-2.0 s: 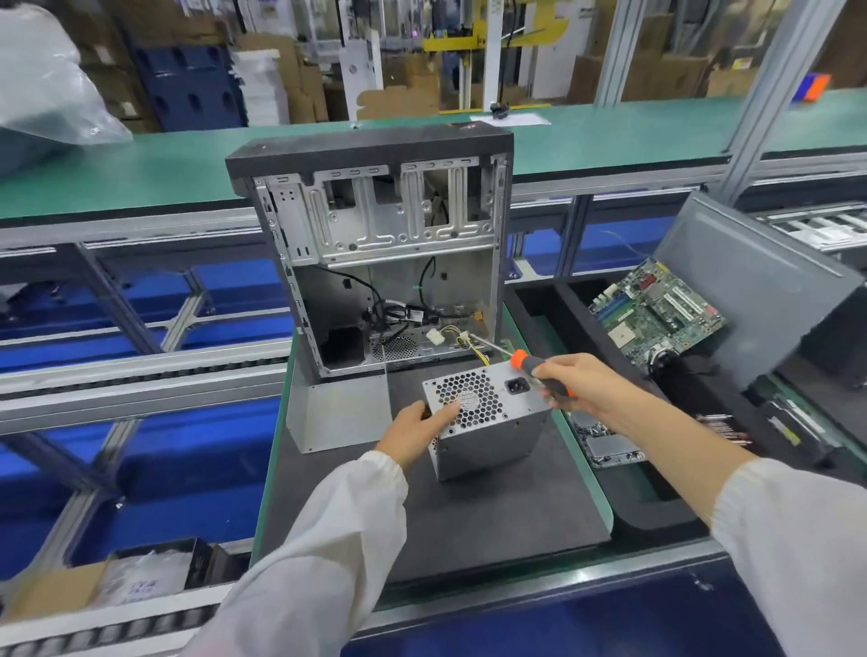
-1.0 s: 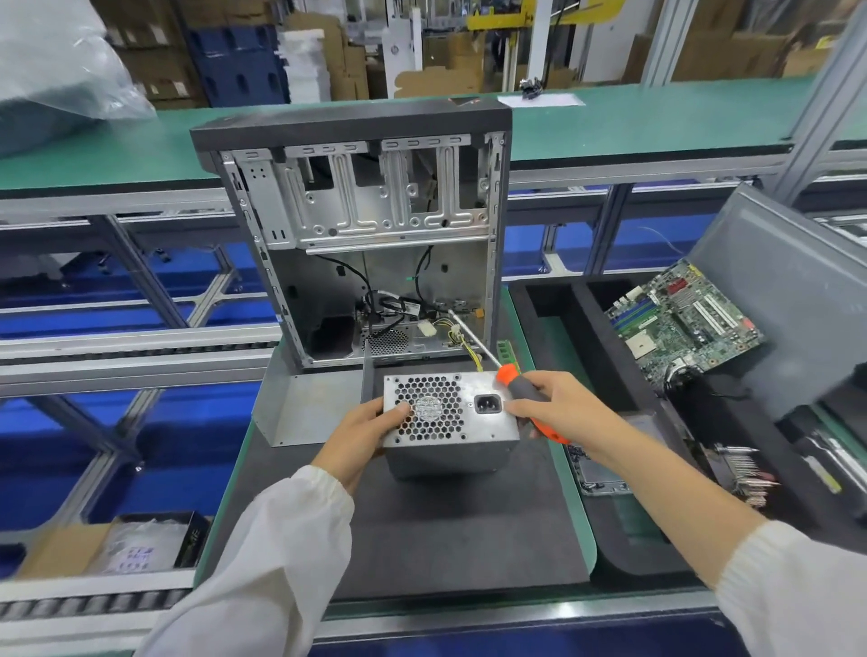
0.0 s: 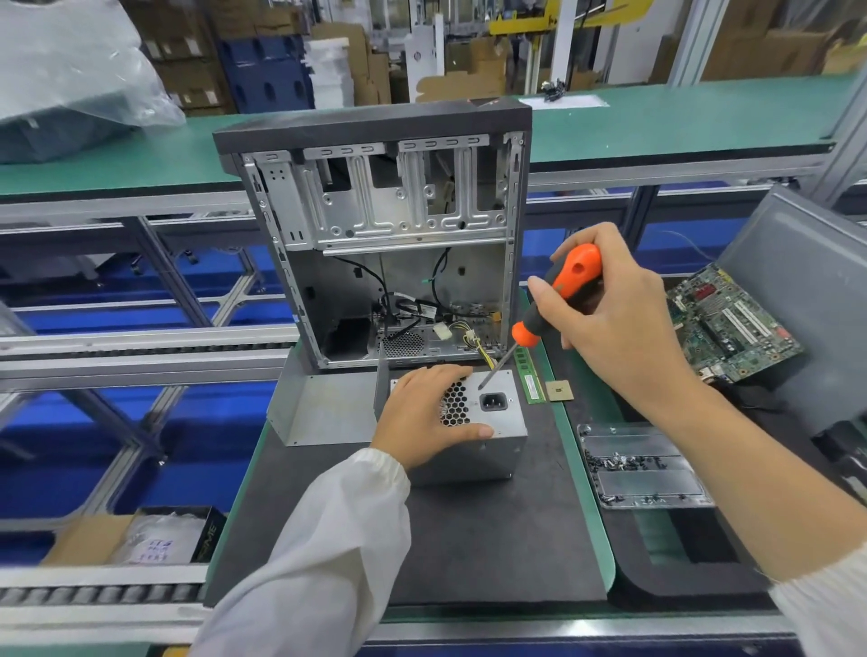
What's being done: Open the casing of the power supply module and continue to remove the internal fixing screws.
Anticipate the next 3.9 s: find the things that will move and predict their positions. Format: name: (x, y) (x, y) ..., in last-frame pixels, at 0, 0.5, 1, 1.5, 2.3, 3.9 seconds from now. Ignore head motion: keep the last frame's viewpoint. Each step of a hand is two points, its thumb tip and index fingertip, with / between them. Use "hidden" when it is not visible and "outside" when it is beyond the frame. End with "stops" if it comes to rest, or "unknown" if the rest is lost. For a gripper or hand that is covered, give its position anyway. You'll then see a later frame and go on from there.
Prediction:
orange and black screwdriver: (534, 324) (517, 334) (513, 332) (509, 338) (477, 313) (474, 322)
left hand: (494, 429)/(471, 367) (494, 428)/(482, 373) (494, 429)/(482, 375) (496, 430)/(482, 375) (477, 358)/(498, 358) (483, 369)/(499, 383)
right hand: (531, 278)/(561, 266) (501, 295)/(530, 276) (497, 295)/(523, 274) (489, 297)/(520, 281) (447, 271)/(467, 270) (445, 287)/(488, 276)

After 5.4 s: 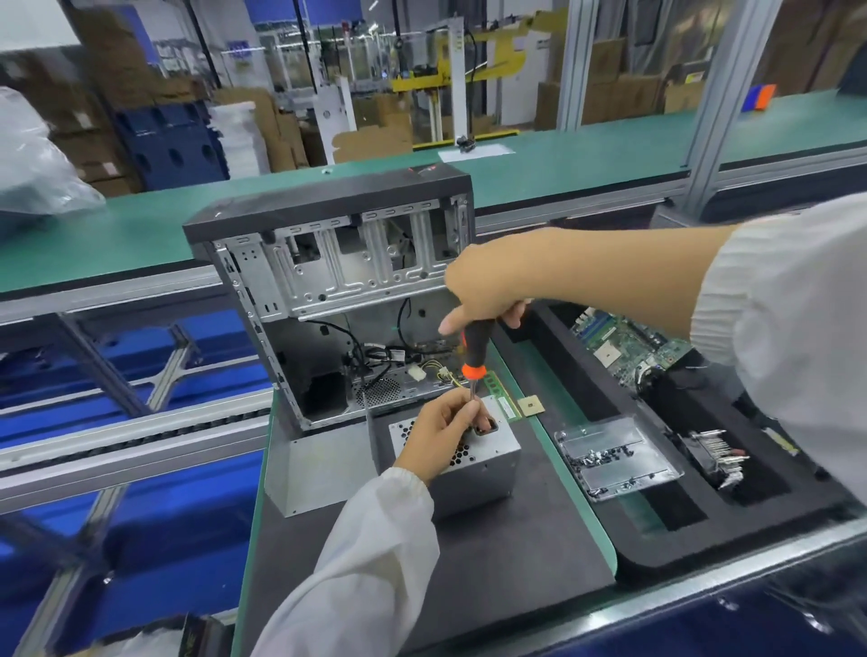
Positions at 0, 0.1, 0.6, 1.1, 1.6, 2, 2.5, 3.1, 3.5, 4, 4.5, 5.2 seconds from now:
orange and black screwdriver: (475, 356) (470, 359) (460, 357) (458, 356) (475, 358) (479, 367) (481, 363) (475, 351) (477, 351) (485, 311) (521, 323) (518, 343)
left hand: (473, 403)/(483, 420) (476, 402)/(487, 414) (476, 392)/(499, 403) (478, 383)/(496, 397) (483, 373)/(500, 381) (494, 378)/(507, 384) (498, 375)/(509, 383) (495, 373)/(506, 374) (483, 401)/(485, 381) (457, 407)/(461, 397) (456, 387)/(469, 382) (501, 422)/(504, 407)
right hand: (448, 326)/(500, 309) (469, 344)/(455, 322) (419, 320)/(449, 300) (400, 341)/(454, 302) (419, 354)/(454, 313) (446, 363)/(459, 312) (429, 349)/(486, 312) (475, 374)/(421, 325) (470, 319)/(452, 318) (479, 283)/(473, 275) (510, 295)/(510, 289) (505, 322)/(503, 314)

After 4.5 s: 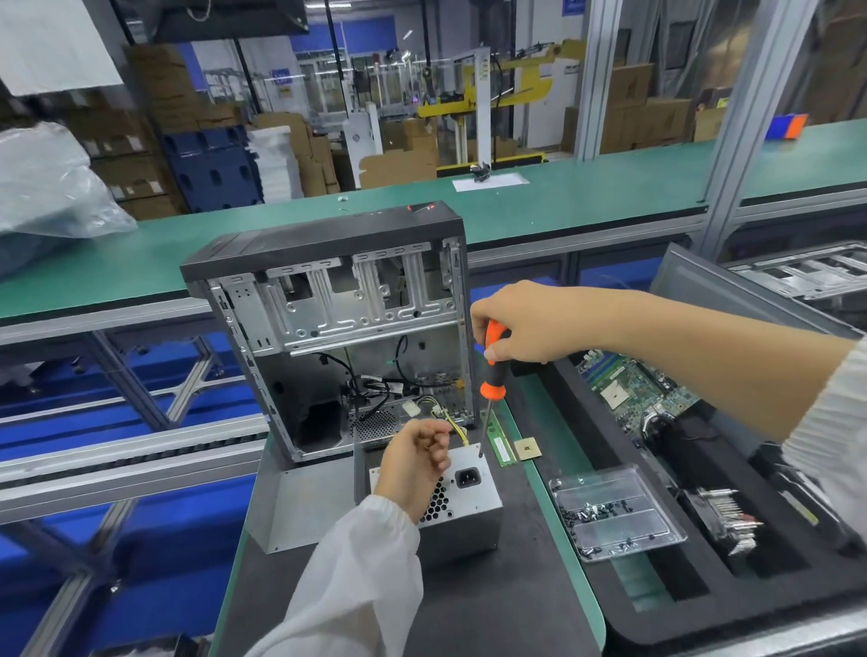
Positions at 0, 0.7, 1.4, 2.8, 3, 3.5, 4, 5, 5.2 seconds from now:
orange and black screwdriver: (494, 381) (493, 400) (495, 401) (506, 401) (507, 403) (507, 410) (509, 414) (488, 404) (480, 407)
left hand: (436, 436)/(448, 433) (481, 475)/(485, 459) (479, 472)/(490, 458) (472, 456)/(487, 450) (467, 451)/(481, 452) (468, 454)/(482, 457) (468, 455)/(481, 458) (461, 455)/(486, 442) (493, 444)/(505, 446)
right hand: (485, 351)/(485, 345) (481, 377)/(480, 369) (483, 378)/(480, 369) (489, 364)/(511, 341) (495, 367)/(516, 343) (494, 368)/(528, 364) (496, 374)/(531, 370) (475, 376)/(478, 365) (476, 389)/(456, 381)

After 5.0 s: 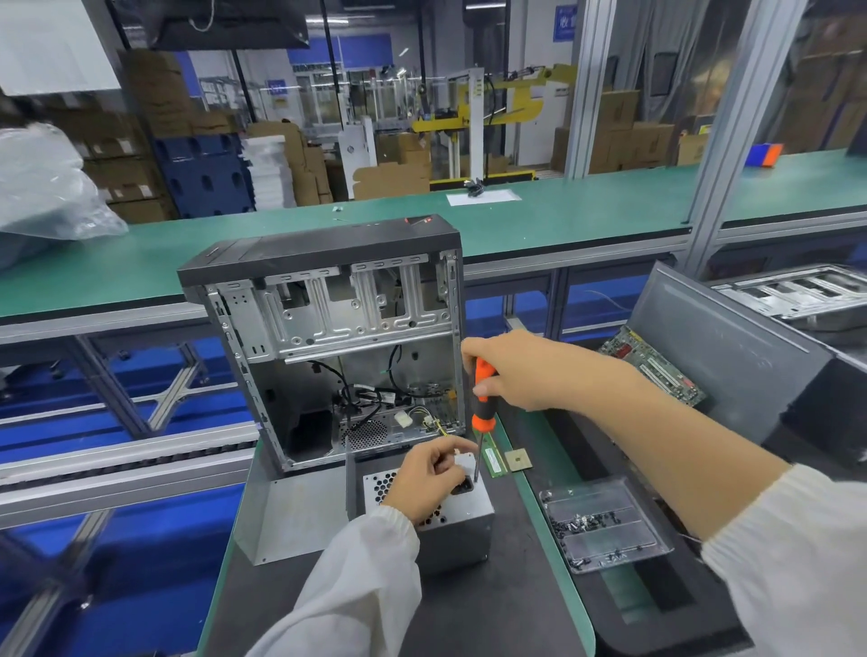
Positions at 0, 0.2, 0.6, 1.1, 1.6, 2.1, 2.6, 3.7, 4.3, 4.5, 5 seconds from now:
left hand: (455, 465)/(480, 451) (487, 453)/(498, 456) (482, 454)/(492, 465) (484, 455)/(495, 467) (487, 456)/(495, 478) (485, 453)/(494, 473) (484, 454)/(482, 473) (492, 429)/(496, 447) (496, 432)/(501, 443) (497, 429)/(500, 445) (488, 445)/(487, 442)
right hand: (471, 386)/(474, 375) (472, 398)/(453, 391) (439, 370)/(460, 362) (440, 376)/(476, 368) (460, 387)/(464, 377) (479, 400)/(456, 396) (483, 390)/(459, 379) (441, 399)/(490, 372) (476, 411)/(450, 372) (458, 389)/(485, 368) (484, 393)/(467, 386)

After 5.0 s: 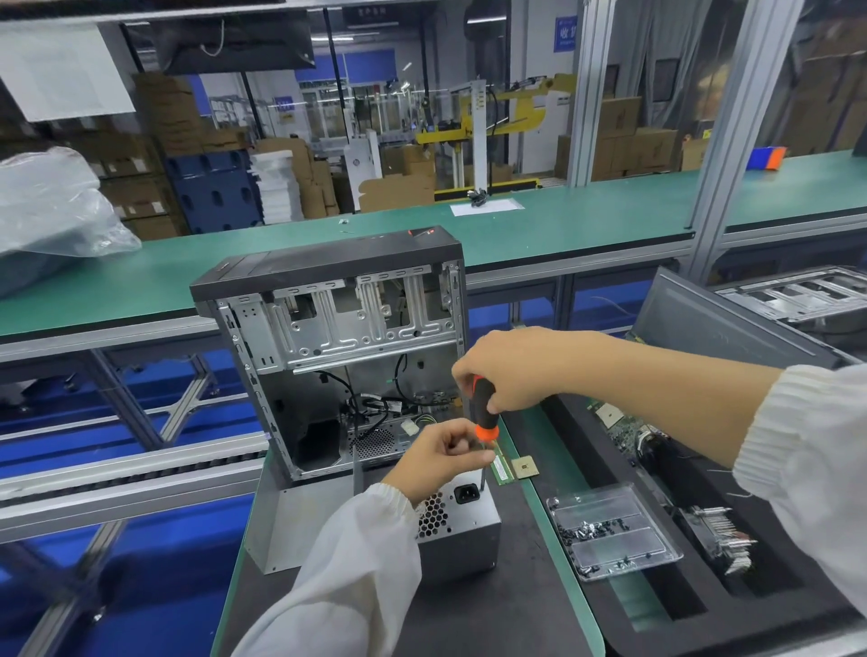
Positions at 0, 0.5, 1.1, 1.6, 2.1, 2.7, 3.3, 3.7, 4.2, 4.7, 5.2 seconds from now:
orange and black screwdriver: (486, 421) (481, 394) (520, 388) (526, 419) (525, 468) (519, 470) (492, 445) (492, 439) (493, 479) (509, 497) (508, 521)
left hand: (492, 452)/(491, 449) (469, 471)/(472, 470) (492, 476)/(479, 474) (482, 472)/(479, 471) (476, 476)/(475, 475) (469, 453)/(468, 454) (334, 468)/(321, 490) (279, 568)/(319, 582) (268, 564)/(322, 564) (333, 512)/(358, 530) (388, 510)/(393, 513)
right hand: (486, 400)/(470, 394) (484, 366)/(477, 361) (520, 360)/(514, 355) (510, 402)/(528, 382) (510, 451)/(527, 432) (502, 452)/(523, 436) (469, 412)/(506, 418) (478, 411)/(481, 410) (460, 458)/(466, 456) (468, 466)/(475, 471) (458, 496)/(484, 495)

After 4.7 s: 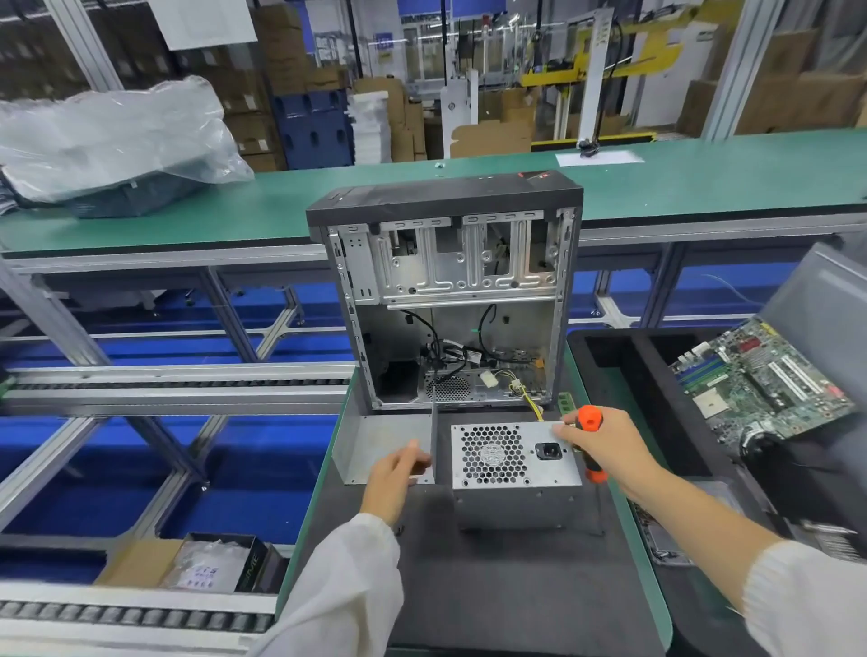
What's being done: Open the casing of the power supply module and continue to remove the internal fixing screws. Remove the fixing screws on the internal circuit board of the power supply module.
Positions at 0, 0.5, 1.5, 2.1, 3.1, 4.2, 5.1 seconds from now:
orange and black screwdriver: (593, 465) (591, 487) (609, 453) (544, 436) (574, 484) (646, 521) (642, 500)
grey metal power supply unit: (516, 470) (508, 464) (512, 491) (514, 495) (524, 499) stops
small black cooling fan: hidden hidden hidden hidden (524, 458) (531, 468) (535, 474)
left hand: (414, 443)/(435, 464) (467, 451)/(471, 455) (492, 547)/(475, 519) (501, 504)/(486, 510) (516, 417)/(514, 444) (514, 426)/(517, 449) (518, 421)/(537, 450)
right hand: (553, 426)/(560, 432) (541, 452)/(568, 457) (569, 429)/(575, 425) (536, 447)/(536, 437) (571, 493)/(562, 492) (587, 514)/(574, 515) (587, 508)/(572, 509)

